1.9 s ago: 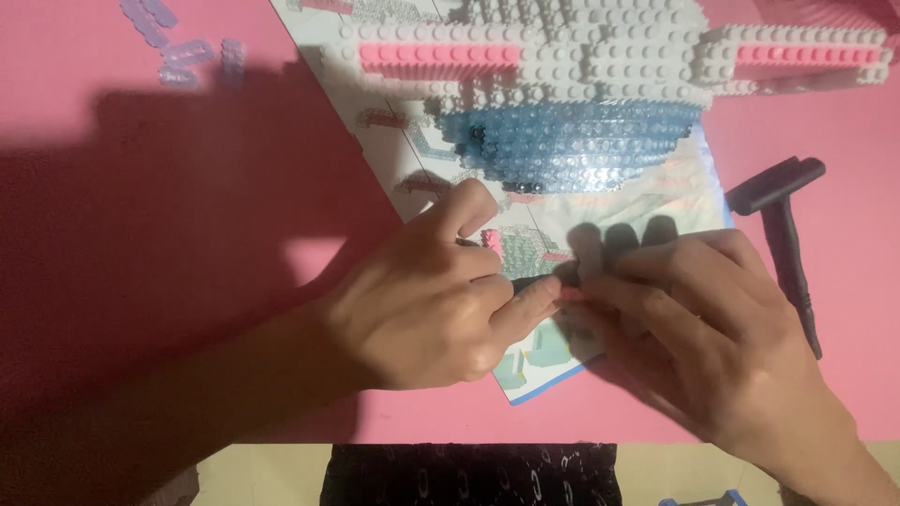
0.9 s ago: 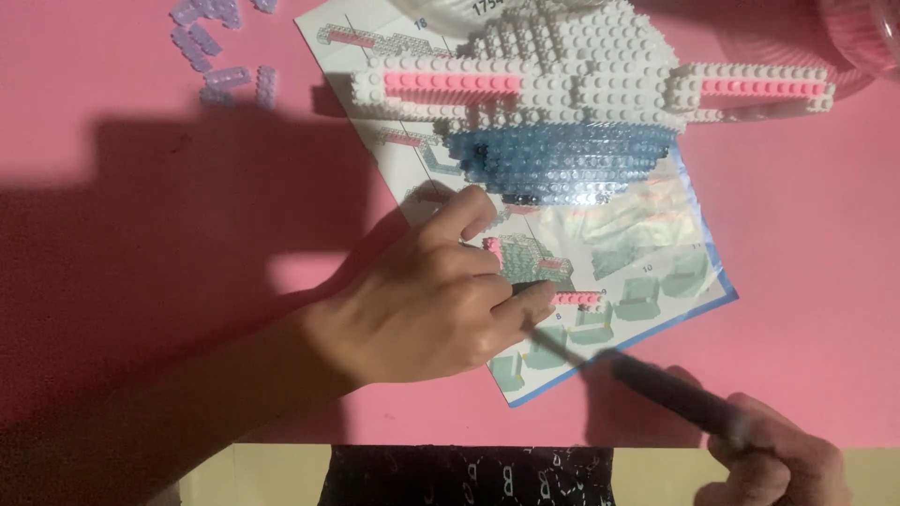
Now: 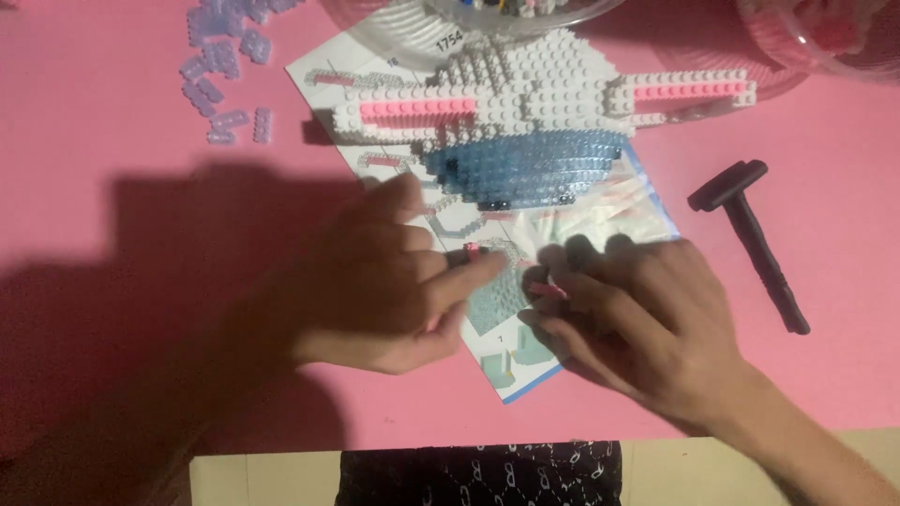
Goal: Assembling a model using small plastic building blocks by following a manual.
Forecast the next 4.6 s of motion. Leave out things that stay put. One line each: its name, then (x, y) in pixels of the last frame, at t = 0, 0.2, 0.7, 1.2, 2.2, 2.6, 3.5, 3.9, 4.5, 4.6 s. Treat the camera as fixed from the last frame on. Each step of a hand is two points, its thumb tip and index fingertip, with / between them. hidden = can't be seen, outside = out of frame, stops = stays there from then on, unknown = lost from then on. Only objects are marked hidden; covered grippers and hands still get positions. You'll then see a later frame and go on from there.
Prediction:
small black mallet: (752, 236) (752, 236) (752, 236) (752, 236) (752, 236) (752, 236) (647, 344) (617, 380) (827, 280) (840, 275)
pink and white block strip: (550, 291) (538, 290) (528, 276) (520, 278) (510, 273) (520, 275) (540, 278) stops
short pink block: (472, 253) (471, 247) (503, 272) (509, 274) hidden hidden hidden hidden hidden hidden
left hand: (456, 299)/(499, 255) (445, 265)/(479, 249) (464, 260)/(493, 268) (482, 252)/(493, 268) (481, 259)/(493, 256) (438, 277)/(438, 303) (467, 266)/(518, 241) (496, 286)/(517, 252) (508, 276)/(515, 259) (478, 273)/(509, 266)
right hand: (539, 326)/(557, 277) (534, 306)/(530, 271) (537, 282)/(530, 271) (533, 284)/(527, 271) (505, 279)/(517, 271) (499, 281)/(511, 270) (712, 388)/(691, 389) (685, 403)/(664, 385) (859, 352)/(837, 352) (871, 352)/(846, 347)

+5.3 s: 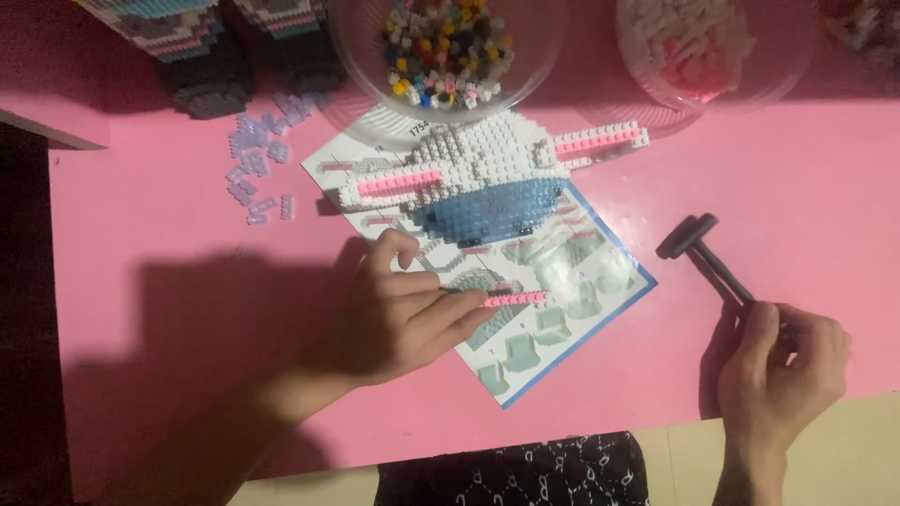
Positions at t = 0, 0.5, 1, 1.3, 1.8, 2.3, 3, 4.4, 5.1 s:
pink and white block strip: (510, 299) (513, 305) (513, 317) (514, 302) (519, 324) (512, 329) (525, 310) (484, 314) (488, 320)
left hand: (487, 299)/(474, 299) (495, 288)/(456, 313) (498, 327)/(505, 290) (500, 313)/(501, 289) (511, 320)/(512, 312) (509, 324)/(502, 328) (506, 294)/(506, 289) (493, 344)/(483, 280) (500, 359)/(488, 278)
right hand: (772, 313)/(767, 321) (735, 308)/(764, 297) (758, 306)/(772, 299) (745, 328)/(750, 313) (532, 335)/(560, 320) (530, 337)/(553, 316) (524, 328)/(540, 313) unknown

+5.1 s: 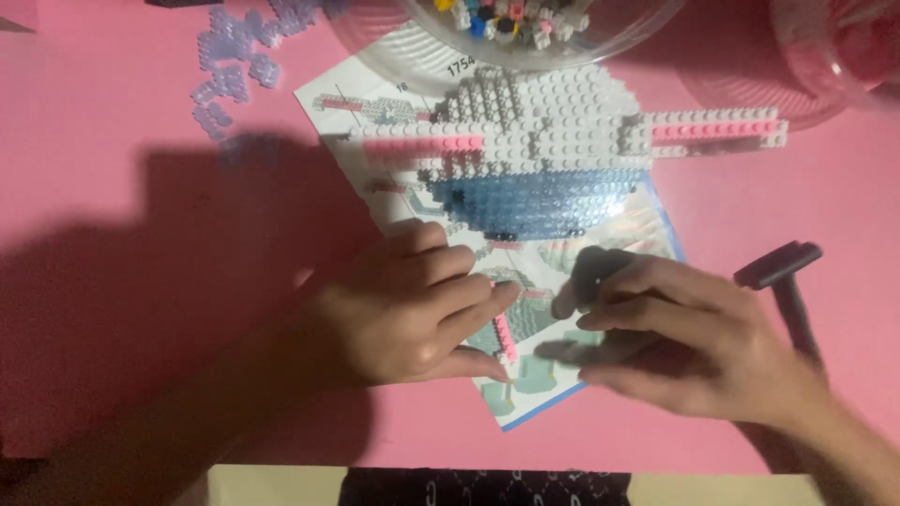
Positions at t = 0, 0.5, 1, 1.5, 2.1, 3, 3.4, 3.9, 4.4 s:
pink and white block strip: (502, 332) (508, 341) (522, 311) (512, 304) (516, 300) (511, 299) stops
tiny white block: hidden (569, 343) (566, 337) (567, 334) (539, 338) (524, 335) (529, 331) (527, 333) (523, 336)
left hand: (508, 378)/(512, 282) (520, 351)/(496, 295) (494, 286)/(492, 289) (507, 283)/(511, 278) (514, 288)/(518, 276) (498, 275)/(507, 277) (493, 281)/(508, 277) (502, 283)/(511, 279) (509, 278)/(506, 275)
right hand: (582, 376)/(581, 338) (566, 349)/(580, 335) (552, 378)/(592, 341) (563, 347)/(565, 316) (544, 349)/(544, 327) (525, 337)/(528, 323) (529, 339)/(534, 317) (527, 343)/(533, 323) (526, 344)/(531, 328)

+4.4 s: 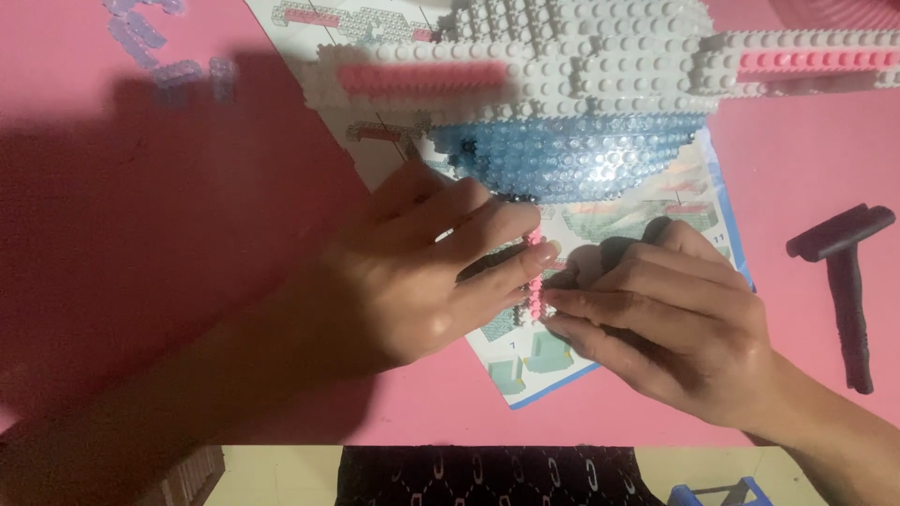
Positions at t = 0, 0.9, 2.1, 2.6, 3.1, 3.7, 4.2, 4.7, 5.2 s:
small black mallet: (848, 291) (848, 291) (848, 291) (871, 300) (627, 385) (671, 391) outside (897, 256) (892, 254)
pink and white block strip: (534, 275) (525, 291) (528, 280) (517, 272) (531, 268) (523, 272) (523, 277) (545, 265) (547, 265)
left hand: (542, 248)/(538, 244) (517, 332)/(539, 238) (516, 269)/(525, 256) (518, 332)/(519, 240) (527, 334)/(539, 242) (519, 330)/(537, 243) (524, 331)/(525, 236) (546, 293)/(550, 241) (539, 301)/(549, 243)
right hand: (552, 322)/(560, 304) (533, 313)/(544, 299) (514, 323)/(547, 308) (886, 389)/(876, 383) (692, 459)/(668, 412) (695, 435)/(670, 394) (898, 358)/(884, 372) (886, 333)/(883, 328) (879, 334)/(880, 324)

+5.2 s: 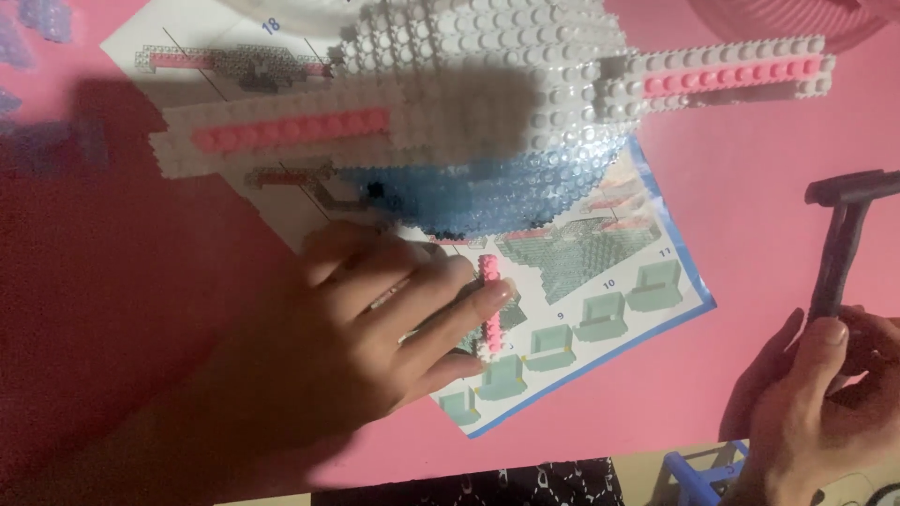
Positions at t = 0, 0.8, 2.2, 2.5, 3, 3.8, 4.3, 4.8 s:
pink and white block strip: (491, 306) (503, 357) (502, 331) (512, 352) (533, 371) (502, 337) (497, 324) (506, 334)
narrow white block: hidden hidden hidden hidden hidden (737, 239) (623, 283) (529, 320)
left hand: (487, 343)/(490, 286) (499, 370)/(511, 311) (505, 356)/(508, 269) (518, 383)/(498, 297) (528, 412)/(551, 323) (495, 381)/(535, 277) (486, 369)/(521, 264) (496, 373)/(538, 264)
right hand: (832, 330)/(832, 319) (564, 249)/(568, 226) (554, 261)/(538, 242) (578, 316)/(573, 282) outside (765, 264)/(774, 246) (533, 391)/(533, 317) outside

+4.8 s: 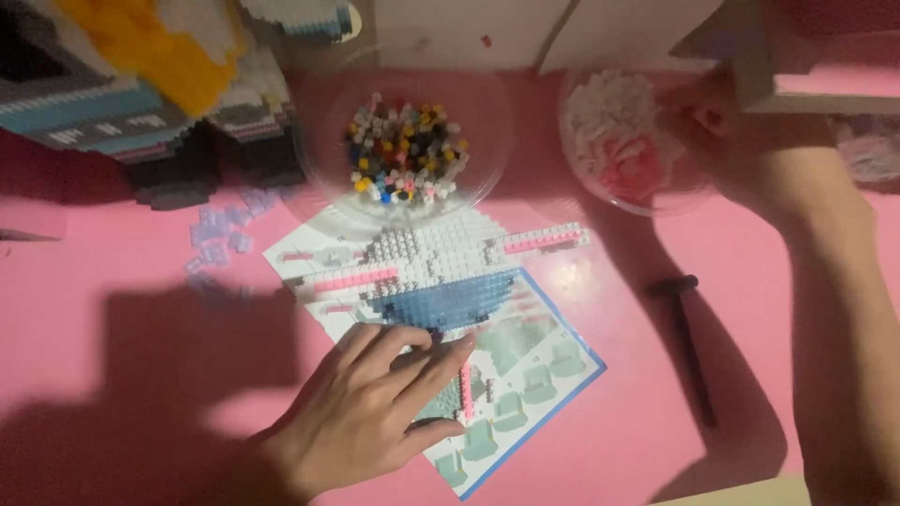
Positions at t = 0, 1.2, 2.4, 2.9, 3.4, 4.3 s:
pink and white block strip: (465, 387) (467, 395) (458, 384) (453, 398) (459, 409) (456, 398)
left hand: (466, 424)/(473, 336) (469, 428)/(475, 348) (462, 425)/(466, 329) (465, 416)/(469, 347) (473, 421)/(473, 353) (471, 415)/(472, 354)
right hand: (670, 116)/(671, 97) (655, 150)/(674, 172) unknown

